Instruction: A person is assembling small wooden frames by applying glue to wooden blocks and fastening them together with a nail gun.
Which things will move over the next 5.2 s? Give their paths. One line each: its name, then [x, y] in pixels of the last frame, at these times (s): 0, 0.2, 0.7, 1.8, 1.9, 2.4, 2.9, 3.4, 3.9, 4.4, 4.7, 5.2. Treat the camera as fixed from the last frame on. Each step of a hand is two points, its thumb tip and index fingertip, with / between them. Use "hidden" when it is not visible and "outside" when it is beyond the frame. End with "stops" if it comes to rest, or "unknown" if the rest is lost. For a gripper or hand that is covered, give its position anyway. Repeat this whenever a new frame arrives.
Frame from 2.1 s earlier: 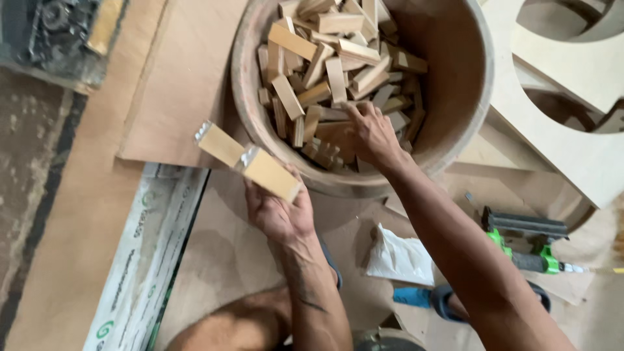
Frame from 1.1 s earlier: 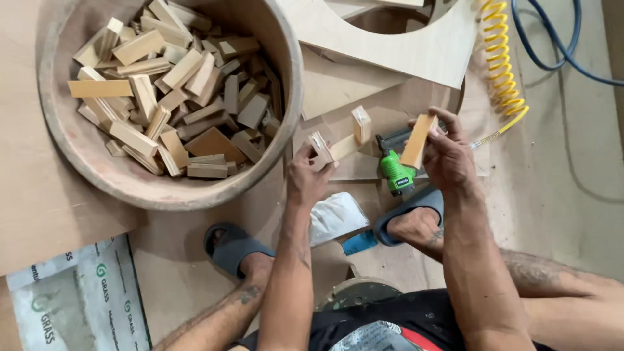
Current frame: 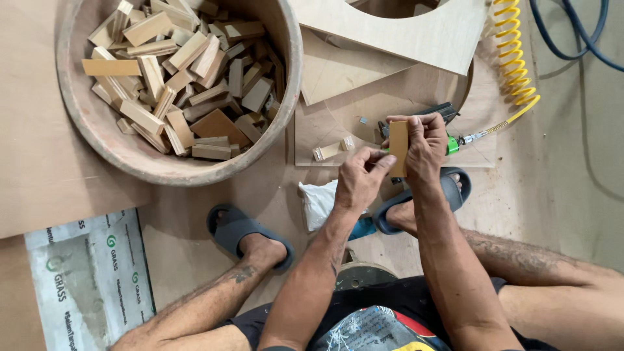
orange-faced wooden block: [398, 148] [395, 154] [339, 165] [324, 151] [325, 151] [324, 153] [329, 152] [330, 152] [330, 151] [334, 150] [337, 150] [339, 151]
green pneumatic nail gun: [429, 135] [429, 135] [429, 135] [429, 135] [429, 135] [429, 135] [429, 135] [429, 135] [429, 135] [416, 148] [422, 150] [379, 129]
left hand: [392, 157]/[388, 156] [393, 168]/[386, 171] [347, 176]/[340, 154] [338, 159]/[331, 143] [339, 158]/[331, 142] [339, 158]/[332, 143] [335, 159]/[330, 143] [333, 161]/[330, 143] [337, 158]/[332, 143] [342, 157]/[336, 142] [342, 158]/[337, 143] [343, 159]/[336, 149]
right hand: [414, 115]/[411, 122] [411, 120]/[407, 126] [347, 153]/[349, 161] [329, 159]/[328, 141] [329, 159]/[327, 140] [329, 161]/[327, 142] [335, 165]/[333, 143] [335, 168]/[336, 151] [380, 153]/[382, 138] [424, 169]/[410, 141] [421, 163]/[419, 151] [399, 147]/[411, 138]

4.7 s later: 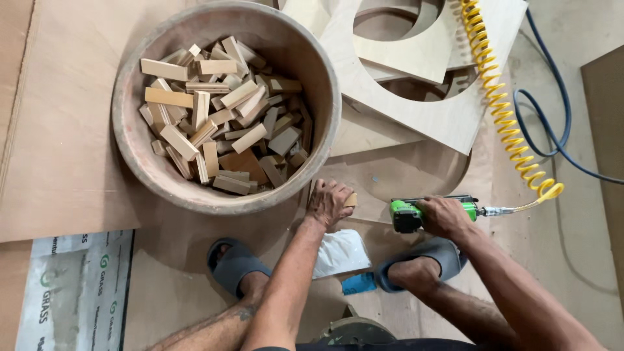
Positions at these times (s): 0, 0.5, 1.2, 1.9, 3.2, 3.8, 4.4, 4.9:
U-shaped wooden frame: hidden hidden hidden hidden [371, 190] [397, 214] [391, 229] [391, 225]
orange-faced wooden block: [349, 200] [351, 201] [351, 202] [350, 201] [344, 195] [373, 204] [368, 205] [369, 208]
green pneumatic nail gun: [427, 212] [404, 186] [385, 187] [381, 189] [443, 205] stops
left hand: [353, 207]/[350, 193] [353, 209]/[348, 198] [353, 207]/[350, 197] [351, 207]/[349, 197] [345, 172]/[335, 162] [398, 224]/[394, 193] [385, 218]/[378, 196] [383, 223]/[377, 200]
right hand: [423, 223]/[422, 212] [413, 205]/[425, 199] [393, 204]/[399, 201] [388, 204]/[396, 196] [425, 209]/[426, 185] [406, 224]/[406, 198] [405, 225]/[395, 207] [404, 229]/[395, 212]

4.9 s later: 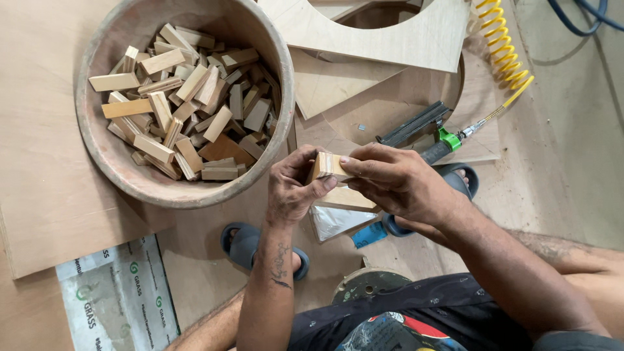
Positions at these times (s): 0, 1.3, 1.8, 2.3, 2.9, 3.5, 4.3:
U-shaped wooden frame: [343, 181] [338, 162] [337, 160] hidden hidden hidden hidden
orange-faced wooden block: [315, 170] [332, 159] [332, 159] [340, 157] hidden hidden hidden
green pneumatic nail gun: [421, 139] [421, 139] [424, 145] [412, 150] [353, 138] [353, 141] [383, 144]
left hand: [338, 181]/[328, 158] [337, 167]/[332, 150] [336, 168]/[333, 150] [342, 165]/[335, 150] [331, 152]/[333, 151] [331, 152]/[337, 147] [335, 162]/[337, 147]
right hand: [354, 183]/[336, 168] [342, 177]/[339, 158] [433, 168]/[418, 145] [421, 170]/[422, 149] [376, 152]/[388, 144] [382, 143]/[389, 139] [404, 152]/[386, 134]

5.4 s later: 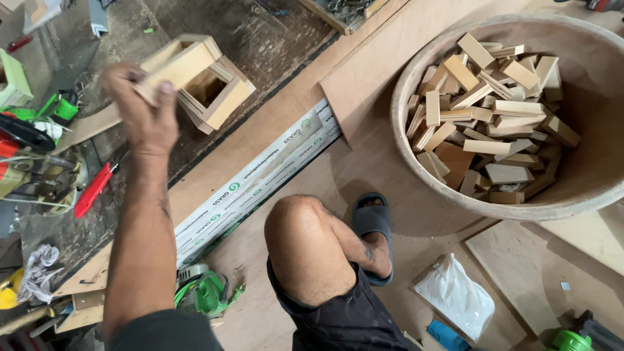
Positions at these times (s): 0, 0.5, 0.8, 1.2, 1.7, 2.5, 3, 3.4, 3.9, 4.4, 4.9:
U-shaped wooden frame: [182, 66] [189, 73] [196, 68] hidden hidden hidden hidden hidden hidden hidden hidden
orange-faced wooden block: [148, 90] [165, 97] [169, 92] hidden hidden hidden hidden hidden hidden hidden hidden
white plastic glue bag: [456, 295] [456, 295] [456, 295] [456, 295] [456, 295] [457, 303] [501, 288] [584, 338] outside outside [487, 315]
plywood block: hidden hidden hidden hidden hidden [449, 104] [494, 137] [547, 216] [557, 233] [555, 244] [541, 233]
plywood block: hidden hidden hidden hidden hidden [456, 122] [512, 144] [570, 245] [576, 267] [570, 277] [555, 256]
left hand: [168, 83]/[146, 75] [197, 99]/[154, 67] [199, 102]/[160, 61] [299, 91]/[294, 98] [481, 160]/[482, 144] [463, 121]/[454, 111] [495, 161]/[501, 135] [547, 228]/[582, 220] [558, 242]/[594, 239] [558, 248]/[595, 253] [537, 256]/[570, 241]

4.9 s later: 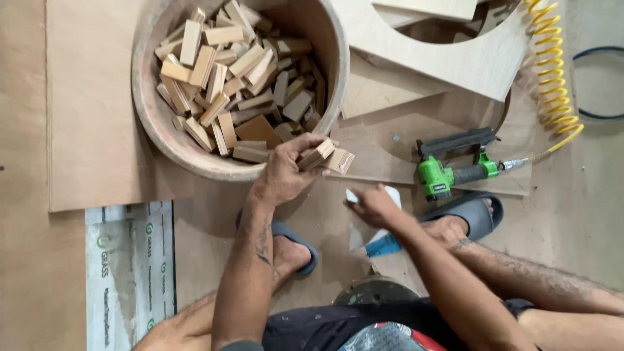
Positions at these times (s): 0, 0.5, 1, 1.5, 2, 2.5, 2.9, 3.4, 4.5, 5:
green pneumatic nail gun: [455, 166] [455, 166] [455, 166] [455, 166] [455, 166] [455, 166] [455, 166] [455, 166] [461, 164] [415, 148]
plywood block: [316, 155] [336, 150] [328, 153] [347, 158] [350, 168] [352, 172] [353, 169] [358, 160] stops
plywood block: [338, 161] [361, 142] [390, 161] [392, 165] [399, 172] [395, 172] [395, 170] [390, 158] hidden hidden
left hand: [332, 171]/[333, 143] [361, 174]/[351, 148] [322, 131]/[346, 127] [353, 176]/[353, 142] [366, 187]/[358, 152] [371, 187]/[363, 158] [370, 184]/[363, 156] [374, 166]/[365, 147] [363, 169]/[363, 153] [365, 168]/[361, 154]
right hand: [347, 203]/[355, 202] [349, 169]/[368, 127] [403, 157]/[387, 142] [383, 181]/[383, 162] [386, 185]/[386, 169] [386, 185]/[386, 171] [387, 182]/[386, 170] [387, 163]/[385, 143] [455, 181]/[453, 160] [422, 165]/[427, 163]

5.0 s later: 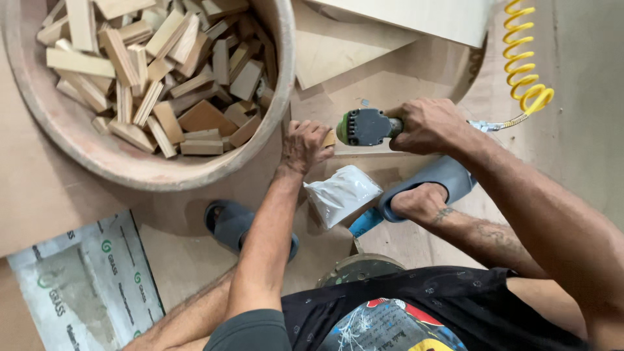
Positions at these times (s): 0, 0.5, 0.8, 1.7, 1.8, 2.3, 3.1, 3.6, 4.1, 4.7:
green pneumatic nail gun: [382, 127] [361, 123] [360, 125] [363, 135] [376, 128] [425, 132] [405, 148] stops
plywood block: [328, 138] [331, 137] [331, 136] [331, 135] [331, 135] [332, 143] [336, 165] [335, 180] [358, 172] [21, 205]
plywood block: hidden hidden hidden hidden hidden [334, 124] [367, 125] [374, 140] [368, 129] [113, 191]
left hand: [333, 147]/[327, 132] [335, 144]/[328, 135] [335, 144]/[328, 134] [333, 143]/[328, 135] [333, 144]/[327, 134] [322, 136]/[322, 124] [332, 147]/[332, 131] [345, 172]/[335, 138] [343, 224]/[355, 159] [66, 195]/[53, 187]
right hand: [392, 147]/[397, 142] [373, 145]/[376, 137] [375, 145]/[377, 134] [382, 146]/[380, 132] [388, 148]/[387, 131] [425, 142]/[419, 128] [419, 114]/[380, 96] [397, 144]/[385, 120] [392, 97]/[381, 128] [306, 199]/[305, 186]

